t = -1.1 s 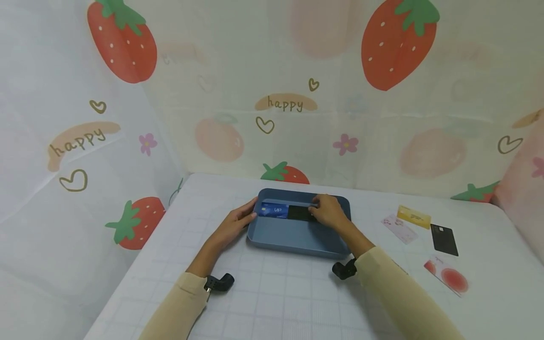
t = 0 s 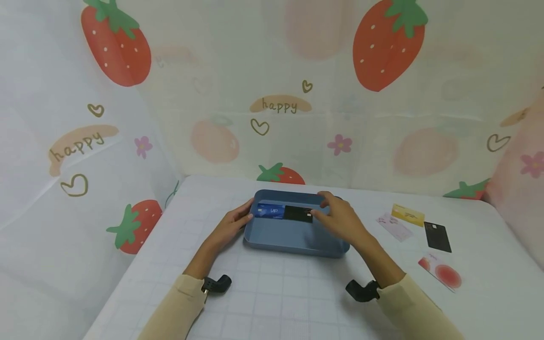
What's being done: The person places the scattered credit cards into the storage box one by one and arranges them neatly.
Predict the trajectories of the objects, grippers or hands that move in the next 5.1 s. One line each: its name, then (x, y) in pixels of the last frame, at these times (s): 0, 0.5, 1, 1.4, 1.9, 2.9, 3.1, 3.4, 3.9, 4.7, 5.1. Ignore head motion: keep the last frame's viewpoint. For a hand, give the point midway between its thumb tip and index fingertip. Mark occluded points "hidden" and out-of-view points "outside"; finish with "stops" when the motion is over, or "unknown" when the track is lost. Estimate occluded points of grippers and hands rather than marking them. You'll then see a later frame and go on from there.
red and white credit card: (440, 272) (440, 272) (440, 272) (440, 272) (440, 272) (438, 270) (438, 270) (436, 271) (436, 272) (441, 271) (440, 258)
right hand: (309, 200) (320, 215) (346, 223) (372, 228) (402, 233) unknown

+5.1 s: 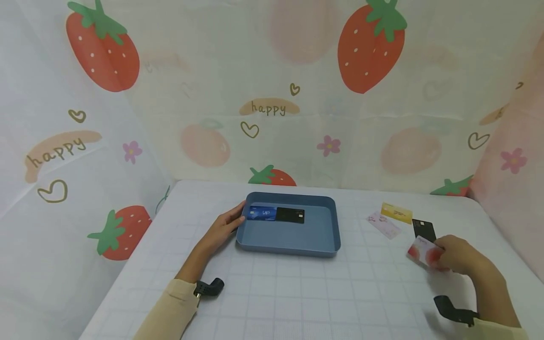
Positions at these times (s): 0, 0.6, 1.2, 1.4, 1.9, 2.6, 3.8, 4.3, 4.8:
red and white credit card: (427, 253) (421, 230) (416, 223) (411, 222) (408, 222) (399, 220) (366, 207) (351, 203) (336, 203)
right hand: (419, 250) (411, 228) (405, 217) (406, 215) (405, 214) (397, 213) (365, 199) (350, 196) (337, 196)

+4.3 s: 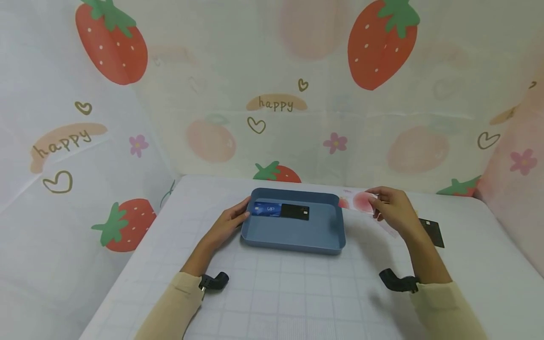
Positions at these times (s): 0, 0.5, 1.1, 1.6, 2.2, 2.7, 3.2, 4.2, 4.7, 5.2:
red and white credit card: (358, 201) (343, 201) (326, 205) (316, 206) (311, 210) stops
right hand: (357, 194) (343, 194) (327, 196) (317, 197) (312, 201) (314, 203) (314, 205) (314, 205) (320, 203) (331, 206)

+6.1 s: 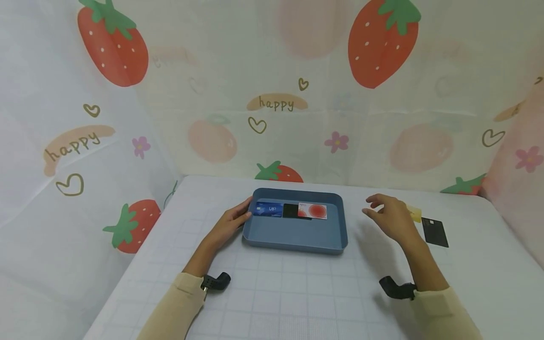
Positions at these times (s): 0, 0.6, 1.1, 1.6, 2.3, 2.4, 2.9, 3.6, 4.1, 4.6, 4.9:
pale pink floral credit card: (390, 222) (390, 222) (390, 222) (387, 221) (388, 220) (388, 220) (388, 220) (390, 219) (387, 218) (387, 217) (385, 210)
right hand: (355, 203) (367, 202) (374, 206) (378, 210) (381, 218) (382, 218) (382, 219) (383, 219) (384, 218) (385, 212) (382, 207)

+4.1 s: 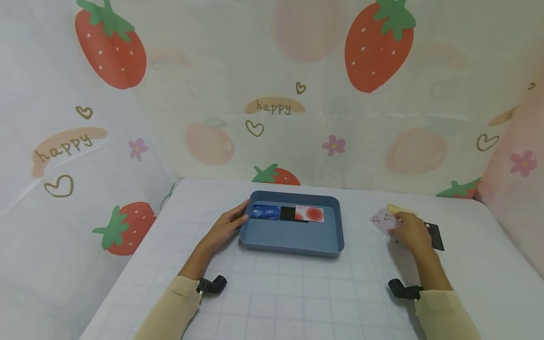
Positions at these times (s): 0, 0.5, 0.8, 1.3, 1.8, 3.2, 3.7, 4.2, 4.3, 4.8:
pale pink floral credit card: (385, 222) (385, 220) (383, 213) (379, 207) (372, 205) (336, 216) (318, 229) (306, 231) (303, 231) (293, 233)
right hand: (381, 221) (382, 216) (379, 211) (374, 204) (367, 202) (333, 210) (318, 221) (305, 222) (303, 222) (293, 223)

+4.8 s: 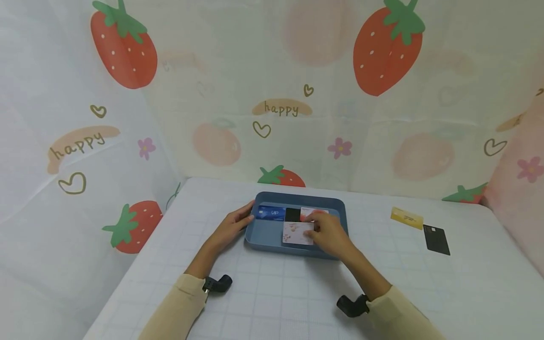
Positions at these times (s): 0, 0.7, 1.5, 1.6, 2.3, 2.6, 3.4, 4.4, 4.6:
pale pink floral credit card: (298, 233) (287, 235) (277, 232) (275, 233) (268, 231) stops
right hand: (299, 223) (287, 223) (280, 221) (278, 221) (274, 221) (273, 221) (272, 223) (278, 221) (284, 221)

